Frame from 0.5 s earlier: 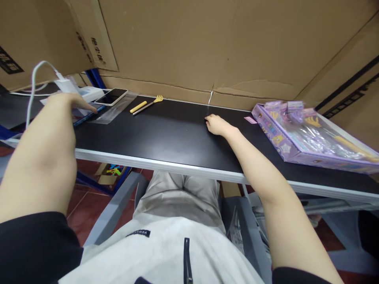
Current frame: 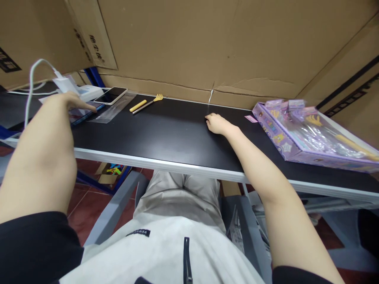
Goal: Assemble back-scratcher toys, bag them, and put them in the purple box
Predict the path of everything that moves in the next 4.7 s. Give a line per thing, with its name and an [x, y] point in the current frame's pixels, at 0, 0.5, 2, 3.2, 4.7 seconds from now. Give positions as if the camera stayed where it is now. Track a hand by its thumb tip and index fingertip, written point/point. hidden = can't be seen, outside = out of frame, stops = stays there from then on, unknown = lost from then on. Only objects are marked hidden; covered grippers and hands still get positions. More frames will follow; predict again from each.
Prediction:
yellow plastic handle: [138, 106] [138, 106] [179, 115] [173, 108] [179, 106]
yellow claw on telescopic metal rod: [151, 102] [151, 102] [192, 116] [203, 111] [204, 109]
right hand: [207, 121]/[205, 119] [207, 121]/[205, 119] [198, 121]/[193, 114] [202, 112]/[202, 111] [201, 110]/[198, 112]

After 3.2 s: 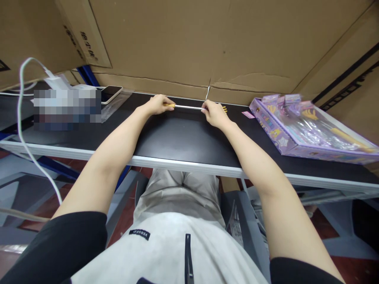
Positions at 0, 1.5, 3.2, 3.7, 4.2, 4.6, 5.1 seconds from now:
yellow plastic handle: [169, 106] [176, 103] [180, 106] [183, 105] [185, 108] [186, 105] [185, 101]
yellow claw on telescopic metal rod: [200, 108] [201, 106] [201, 100] [204, 94] [208, 97] [210, 97] [211, 93]
left hand: [173, 109]/[174, 108] [185, 107]/[185, 111] [182, 107]/[183, 106] [186, 106]/[185, 107] [188, 109]/[187, 110] [189, 107]/[188, 109] [188, 103]/[187, 105]
right hand: [200, 109]/[200, 108] [198, 106]/[195, 109] [214, 86]/[218, 64] [205, 90]/[207, 99] [204, 89]/[206, 98] [207, 89]/[208, 97] [212, 88]/[210, 93]

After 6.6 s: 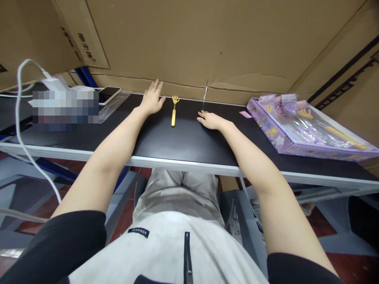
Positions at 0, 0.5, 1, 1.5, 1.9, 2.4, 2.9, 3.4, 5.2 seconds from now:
yellow plastic handle: [174, 118] [174, 118] [174, 118] [174, 118] [166, 111] [172, 103] [178, 108] [181, 107] [158, 94]
yellow claw on telescopic metal rod: [175, 103] [175, 103] [175, 103] [175, 103] [179, 104] [196, 96] [204, 99] [207, 96] [220, 89]
left hand: [166, 100]/[164, 84] [166, 107]/[162, 103] [166, 103]/[162, 103] [179, 114]/[172, 95] [167, 113]/[168, 111] [177, 105]/[178, 102] [187, 110]/[183, 110] [192, 108]/[185, 110] [166, 94]/[161, 96]
right hand: [197, 118]/[197, 113] [197, 118]/[198, 113] [197, 118]/[197, 113] [197, 118]/[197, 113] [197, 118]/[198, 113] [195, 102]/[196, 101] [198, 92]/[197, 97] [204, 86]/[205, 97] [257, 76]/[247, 86]

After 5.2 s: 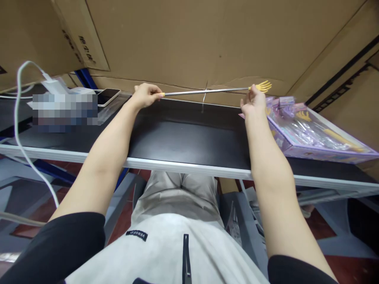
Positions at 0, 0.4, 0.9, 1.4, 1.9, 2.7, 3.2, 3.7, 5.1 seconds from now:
yellow plastic handle: [158, 95] [176, 100] [156, 96] [178, 114] [184, 114] [190, 120] [198, 120] [205, 120] [206, 120]
yellow claw on telescopic metal rod: [219, 91] [211, 92] [218, 90] [209, 91] [193, 92] [191, 107] [198, 106] [205, 105] [202, 105]
clear plastic bag: [113, 108] [113, 108] [113, 108] [113, 108] [113, 108] [113, 108] [113, 108] [113, 108] [132, 114]
left hand: [165, 96]/[160, 98] [180, 101]/[177, 103] [163, 95]/[159, 97] [191, 108]/[188, 110] [193, 100]/[189, 108] [191, 119]/[190, 119] [191, 124]/[193, 124] [190, 124]/[188, 126] [146, 108]/[142, 105]
right hand: [255, 78]/[245, 89] [219, 82]/[217, 92] [252, 86]/[250, 86] [206, 82]/[205, 95] [194, 102]/[195, 101] [188, 116]/[189, 121] unknown

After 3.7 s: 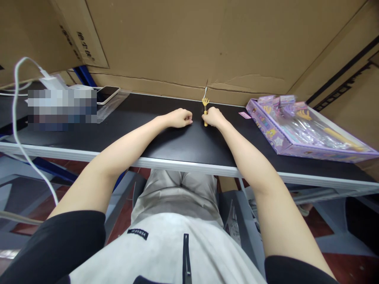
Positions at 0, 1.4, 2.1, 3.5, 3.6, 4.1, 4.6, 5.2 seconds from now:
clear plastic bag: [113, 106] [132, 112] [157, 108] [159, 104] [159, 103] [166, 105] [159, 107] [160, 108]
left hand: [191, 123]/[188, 125] [146, 106]/[142, 103] [167, 115]/[171, 114] [176, 107]/[182, 107] [176, 108]/[183, 108] [180, 115]/[182, 107] [175, 116]/[176, 115] [178, 115]/[176, 115]
right hand: [203, 118]/[203, 118] [203, 120]/[204, 121] [203, 115]/[206, 114] [189, 115]/[185, 114] [187, 116]/[182, 113] [187, 113]/[178, 107] [187, 118]/[179, 117] [187, 118]/[176, 114]

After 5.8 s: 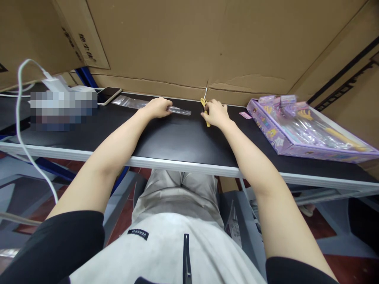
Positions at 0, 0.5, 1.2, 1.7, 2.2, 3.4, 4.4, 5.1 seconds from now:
yellow plastic handle: [207, 120] [213, 116] [215, 107] [208, 108] [199, 111] [188, 110] [185, 113] hidden
yellow claw on telescopic metal rod: [203, 104] [199, 106] [190, 108] [183, 109] [177, 110] [153, 105] [150, 106] [190, 103]
clear plastic bag: [151, 106] [146, 105] [145, 103] [150, 104] [151, 105] [156, 105] [160, 107] [188, 108]
left hand: [169, 113]/[168, 113] [164, 111]/[164, 110] [165, 111]/[164, 108] [171, 113]/[169, 109] [173, 113]/[173, 111] [175, 112]/[175, 112] [181, 113]/[181, 114] [184, 119]/[187, 117]
right hand: [196, 112]/[201, 111] [213, 118]/[214, 116] [210, 108]/[214, 108] [204, 110]/[208, 109] [193, 112]/[196, 112] [194, 110]/[200, 112] [185, 114]/[192, 112] [180, 122]/[184, 122]

